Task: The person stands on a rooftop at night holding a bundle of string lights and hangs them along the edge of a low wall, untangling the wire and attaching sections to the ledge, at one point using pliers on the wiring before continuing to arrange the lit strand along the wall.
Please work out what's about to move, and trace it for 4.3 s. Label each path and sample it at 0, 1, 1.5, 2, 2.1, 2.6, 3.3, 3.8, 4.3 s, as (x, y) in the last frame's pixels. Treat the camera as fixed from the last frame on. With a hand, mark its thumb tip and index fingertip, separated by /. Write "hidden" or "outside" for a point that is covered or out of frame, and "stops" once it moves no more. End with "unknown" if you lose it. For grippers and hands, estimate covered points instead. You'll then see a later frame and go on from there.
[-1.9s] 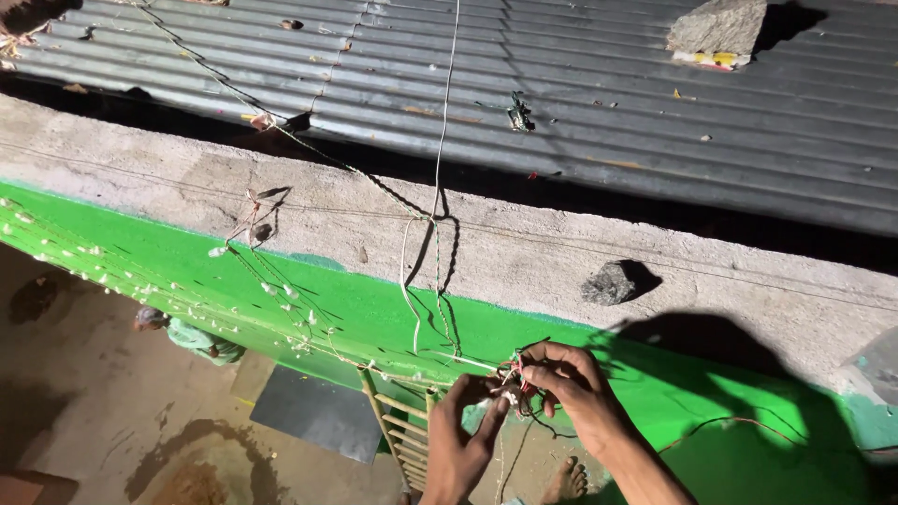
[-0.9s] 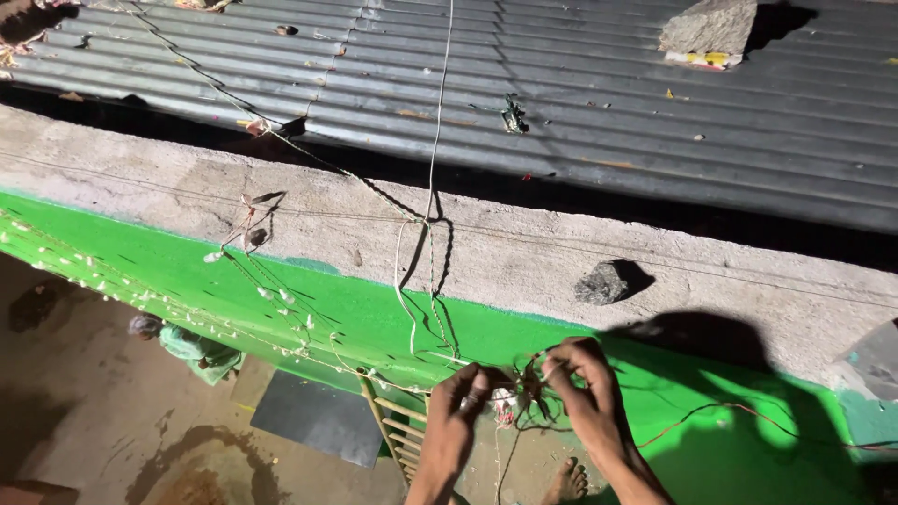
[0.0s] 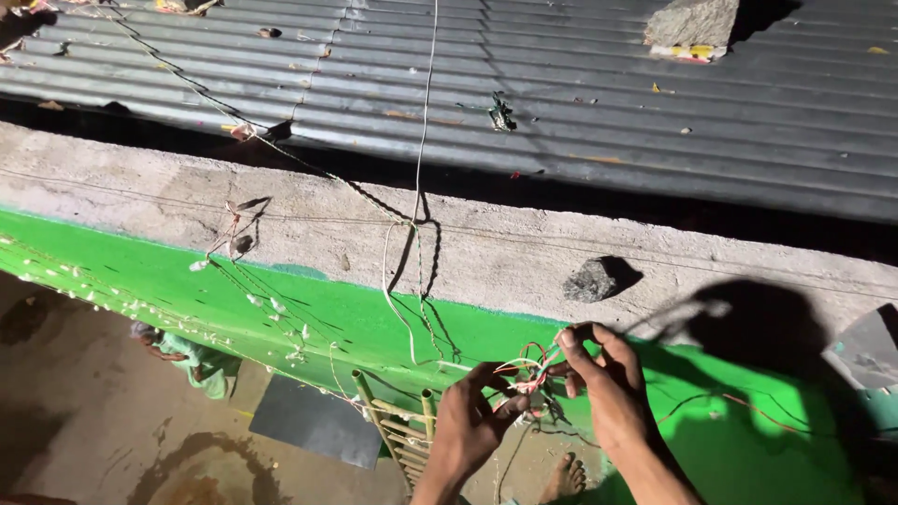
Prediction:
tangled string lights with white bulbs: (533, 376) (498, 379) (493, 392) (495, 386) (502, 392) (513, 396) (532, 384) (514, 383) (521, 390)
left hand: (524, 401)/(510, 367) (504, 347)/(503, 359) (482, 338)/(484, 333) (452, 368)/(458, 374) (453, 382)/(458, 389) (509, 383)/(498, 354) (536, 387)/(535, 389) (506, 363)/(506, 364) (501, 369)/(497, 387)
right hand: (570, 341)/(579, 331) (518, 441)/(516, 417) (515, 411)/(516, 401) (628, 342)/(586, 354) (623, 344)/(585, 354) (552, 328)/(505, 338) (525, 279)/(490, 289) (540, 382)/(542, 367) (561, 380)/(563, 379)

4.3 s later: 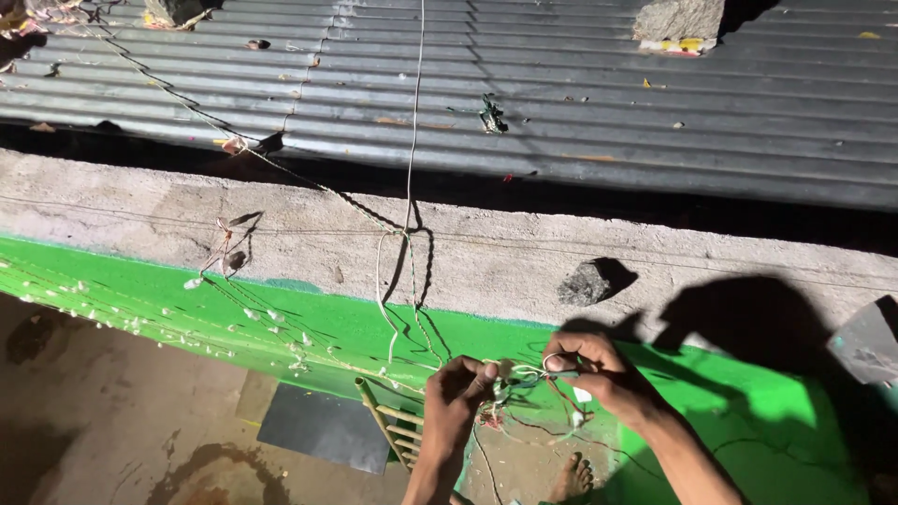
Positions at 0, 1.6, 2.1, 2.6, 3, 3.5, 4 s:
left hand: (495, 367)/(492, 385) (504, 374)/(508, 351) (494, 357)/(493, 329) (495, 351)/(493, 319) (500, 371)/(498, 326) (524, 386)/(522, 332) (517, 385)/(525, 346)

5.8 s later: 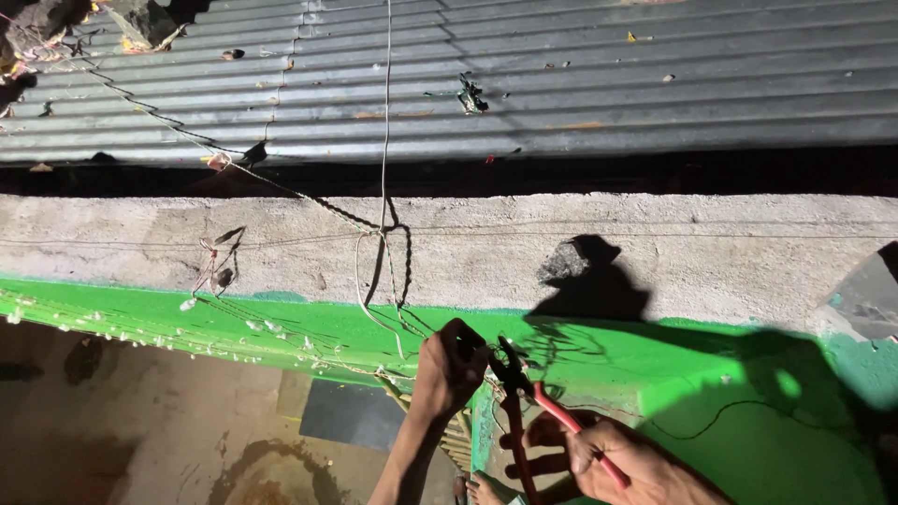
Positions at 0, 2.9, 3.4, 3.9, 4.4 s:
tangled string lights with white bulbs: (500, 376) (413, 390) (420, 395) (435, 396) (434, 413)
left hand: (488, 349)/(478, 349) (361, 340)/(368, 339) (369, 363)/(376, 367) (374, 367)/(381, 370) (400, 377)/(406, 378)

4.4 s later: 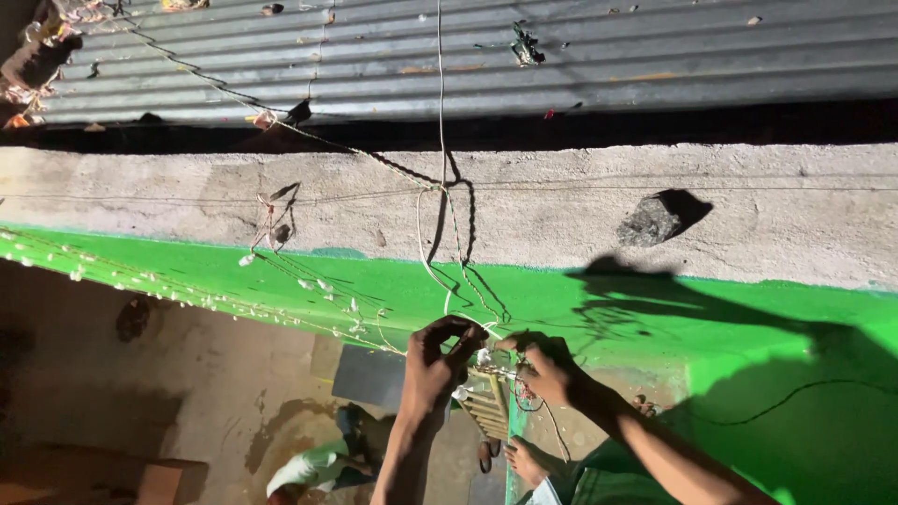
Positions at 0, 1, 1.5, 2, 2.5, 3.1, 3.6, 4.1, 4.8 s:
tangled string lights with white bulbs: (502, 370) (525, 372) (521, 370) (522, 375) (512, 375) (507, 365) (491, 371) (524, 364) (502, 347)
left hand: (476, 331)/(481, 332) (463, 348)/(473, 343) (448, 352)/(460, 347) (450, 378)/(457, 380) (413, 387)/(423, 378) (407, 391)/(411, 388) (346, 313)/(425, 346) (460, 382)/(454, 380) (420, 343)/(422, 344)
right hand: (521, 370)/(502, 347) (541, 360)/(545, 363) (594, 352)/(602, 356) (627, 325)/(623, 319) (622, 338)/(622, 343) (627, 305)/(624, 323) (633, 303)/(629, 320) (615, 311)/(586, 316) (694, 299)/(667, 302)

